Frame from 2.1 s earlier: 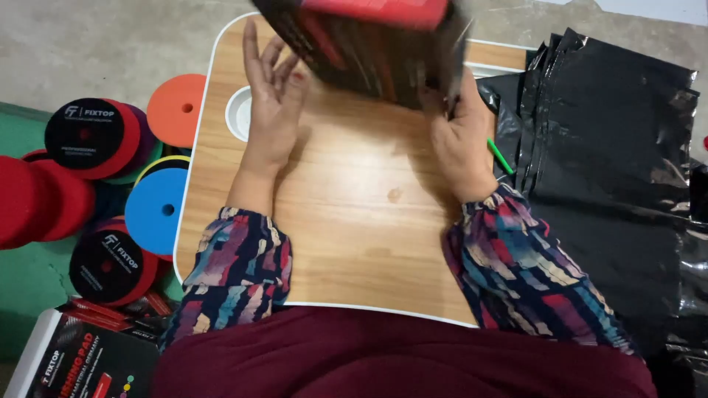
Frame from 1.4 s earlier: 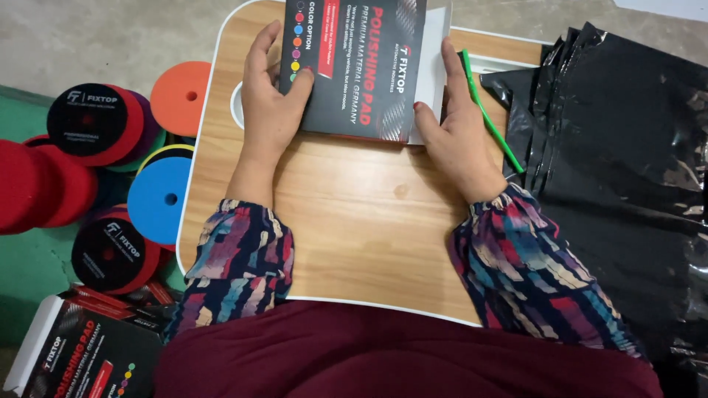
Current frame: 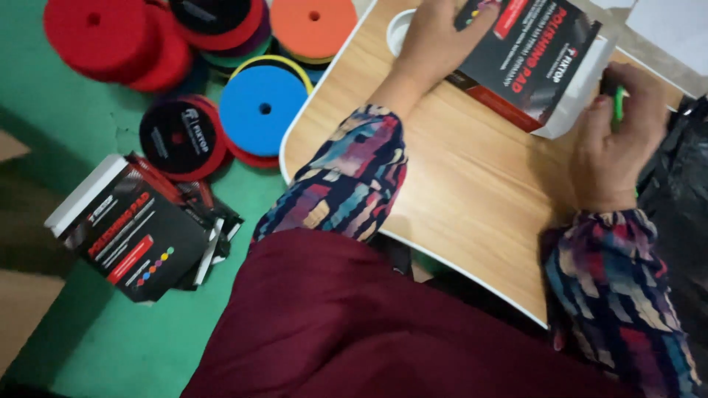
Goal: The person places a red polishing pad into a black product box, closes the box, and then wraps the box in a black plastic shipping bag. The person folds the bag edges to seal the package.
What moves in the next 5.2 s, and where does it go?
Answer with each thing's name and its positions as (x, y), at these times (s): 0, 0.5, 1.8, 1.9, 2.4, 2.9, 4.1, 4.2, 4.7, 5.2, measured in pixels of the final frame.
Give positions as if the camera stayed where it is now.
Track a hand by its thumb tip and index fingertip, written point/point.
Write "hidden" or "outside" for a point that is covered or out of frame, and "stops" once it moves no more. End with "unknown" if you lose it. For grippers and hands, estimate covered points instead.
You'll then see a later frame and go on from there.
black polishing pad box: (529, 57) (483, 17) stops
red polishing pad with black backing: (95, 27) (95, 27) (122, 7) outside (508, 5) (541, 47) (554, 37) (550, 30) outside outside
green cleaning brush: (619, 105) (619, 105) (619, 105) (619, 105) (598, 99) (647, 59) (691, 64) (666, 49) (570, 78) (587, 67)
left hand: (495, 10)/outside outside (104, 29)/(53, 3) outside outside outside outside outside outside (514, 1)/outside
right hand: (608, 101)/(610, 69) (271, 25)/(262, 5) (189, 17)/outside outside (604, 116)/(614, 113) (663, 102)/(669, 84) (697, 108)/outside (686, 105)/(704, 67) (621, 116)/(617, 85) (635, 106)/(643, 74)

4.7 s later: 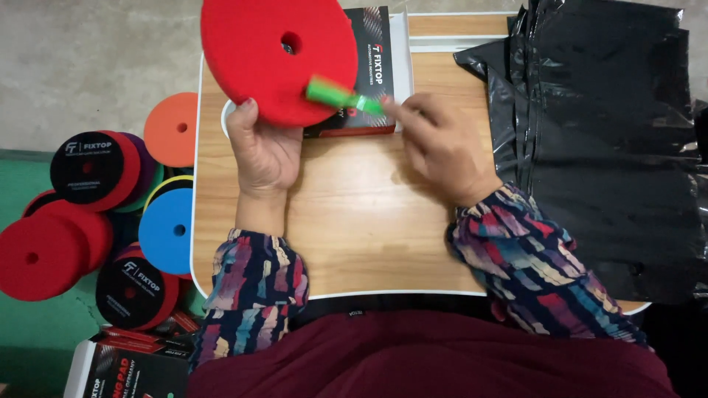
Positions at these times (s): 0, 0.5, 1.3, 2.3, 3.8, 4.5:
red polishing pad with black backing: (281, 50) (295, 57) (339, 84) (260, 46) (364, 90) (365, 82)
green cleaning brush: (363, 103) (371, 88) (368, 94) (374, 96) (440, 58) (449, 55)
left hand: (247, 93)/(247, 57) (256, 96)/(262, 61) (276, 96)/(303, 67) (253, 111)/(242, 63) (388, 154)/(384, 105) (311, 101)/(313, 70)
right hand: (410, 119)/(386, 102) (415, 105)/(398, 83) (422, 108)/(403, 86) (418, 119)/(398, 94) (421, 110)/(437, 93) (460, 74)/(448, 77)

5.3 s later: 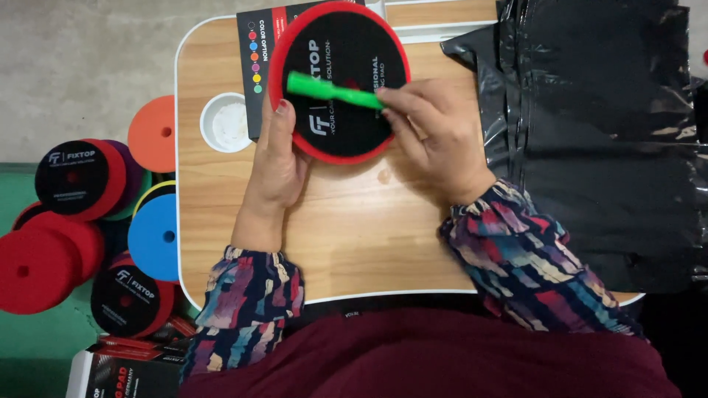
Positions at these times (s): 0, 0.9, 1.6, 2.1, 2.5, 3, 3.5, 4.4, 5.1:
black polishing pad box: (260, 55) (260, 55) (260, 55) (260, 55) (260, 55) (260, 55) (260, 55) (260, 55) (314, 69)
red polishing pad with black backing: (341, 84) (275, 59) (314, 67) (325, 60) (334, 67) (328, 59) (317, 59) (340, 79) (428, 22)
green cleaning brush: (348, 95) (358, 79) (429, 56) (431, 58) (427, 56) (442, 29) (379, 40) (448, 60) (448, 60)
left hand: (284, 101)/(287, 63) (211, 93)/(231, 52) (238, 82)/(261, 46) (253, 74)/(272, 40) (269, 79)/(280, 45) (272, 83)/(281, 46) (257, 85)/(273, 46) (271, 91)/(300, 61) (302, 101)/(278, 64)
right hand: (397, 102)/(390, 84) (405, 97)/(395, 92) (455, 78)/(450, 72) (446, 80)/(446, 67) (443, 80)/(442, 68) (456, 61)/(452, 39) (427, 78)/(415, 56) (426, 85)/(416, 45) (470, 46)/(471, 38)

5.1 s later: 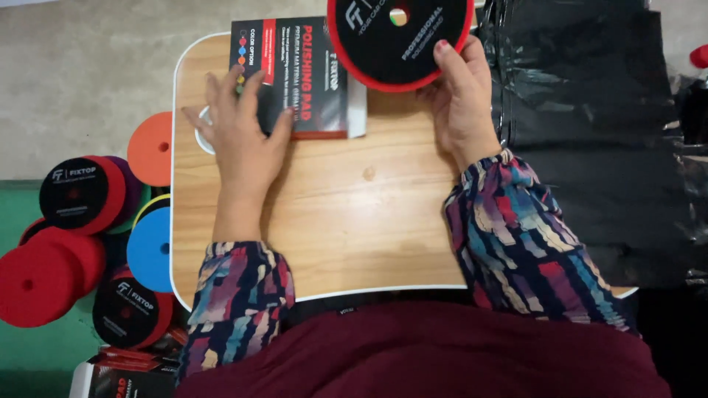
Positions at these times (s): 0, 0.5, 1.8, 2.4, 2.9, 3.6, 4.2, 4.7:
black polishing pad box: (297, 77) (269, 77) (266, 67) (266, 66) (272, 66) (286, 65) (313, 72) (314, 72)
red polishing pad with black backing: (399, 28) (405, 27) (367, 108) (359, 132) (367, 140) (369, 137) (387, 166) (387, 166)
left hand: (285, 108)/(261, 74) (302, 122)/(287, 104) (313, 138)/(296, 126) (286, 127)/(289, 125) (280, 148)/(297, 128) (297, 149)/(314, 133) (303, 151)/(336, 129) (306, 156)/(338, 135)
right hand: (440, 48)/(442, 41) (443, 47)/(445, 37) (410, 79)/(397, 51) (391, 98)/(380, 76) (396, 105)/(381, 84) (399, 100)/(379, 76) (384, 98)/(407, 99) (389, 98)/(404, 95)

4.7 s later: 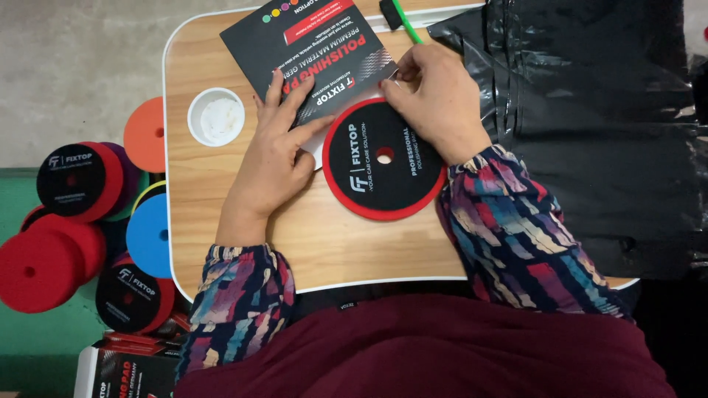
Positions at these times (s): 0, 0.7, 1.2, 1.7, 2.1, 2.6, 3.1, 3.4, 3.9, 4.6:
black polishing pad box: (310, 55) (310, 55) (311, 59) (309, 62) (297, 63) (313, 59) (286, 44) (288, 43) (301, 17) (379, 116)
red polishing pad with black backing: (384, 156) (384, 156) (387, 152) (380, 149) (377, 127) (386, 126) (427, 57) (443, 41) outside outside
left hand: (300, 145)/(334, 122) (304, 146)/(333, 121) (308, 144)/(336, 111) (304, 153)/(324, 127) (307, 157)/(325, 120) (275, 59)/(239, 30) (251, 78)/(248, 68) (263, 93)/(251, 66) (285, 83)/(271, 57) (276, 34)/(244, 19)
right hand: (387, 83)/(403, 80) (406, 72)/(406, 38) (392, 235)/(356, 158) (366, 210)/(342, 153) (364, 194)/(341, 140) (396, 137)/(412, 79) (450, 31)/outside (475, 20)/outside (458, 57)/outside (446, 4)/outside

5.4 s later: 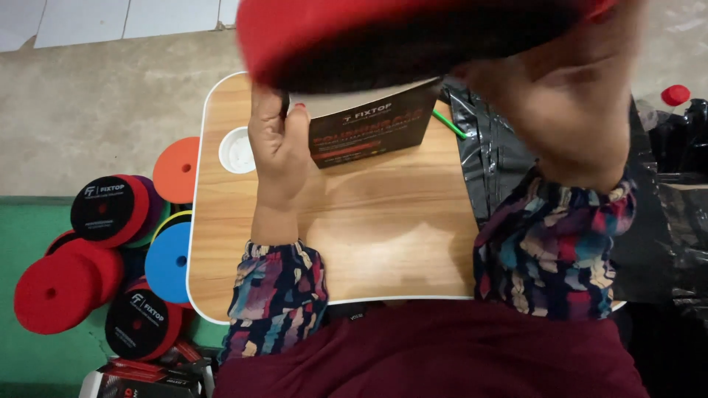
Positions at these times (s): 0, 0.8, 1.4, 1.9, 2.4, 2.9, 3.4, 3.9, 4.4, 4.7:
black polishing pad box: (365, 124) (371, 133) (368, 133) (374, 133) (365, 137) (365, 140) (364, 140) (361, 120) stops
red polishing pad with black backing: (415, 39) (377, 68) (372, 65) (381, 66) (367, 78) (363, 84) (360, 80) (345, 95) stops
left hand: (299, 101)/(304, 80) (310, 101)/(308, 60) (313, 119)/(318, 74) (307, 108)/(316, 69) (316, 124)/(320, 68) (317, 129)/(318, 69) (316, 136)/(309, 70) (291, 110)/(276, 73) (273, 106)/(277, 75) (283, 108)/(275, 90)
right hand: (449, 68)/outside (434, 75)/(420, 19) (385, 70)/(382, 9) (399, 69)/(390, 22) (396, 74)/(391, 33) (385, 71)/(405, 58) (384, 76)/(392, 68) (426, 69)/(424, 36) (420, 76)/(419, 64) (423, 73)/(422, 70)

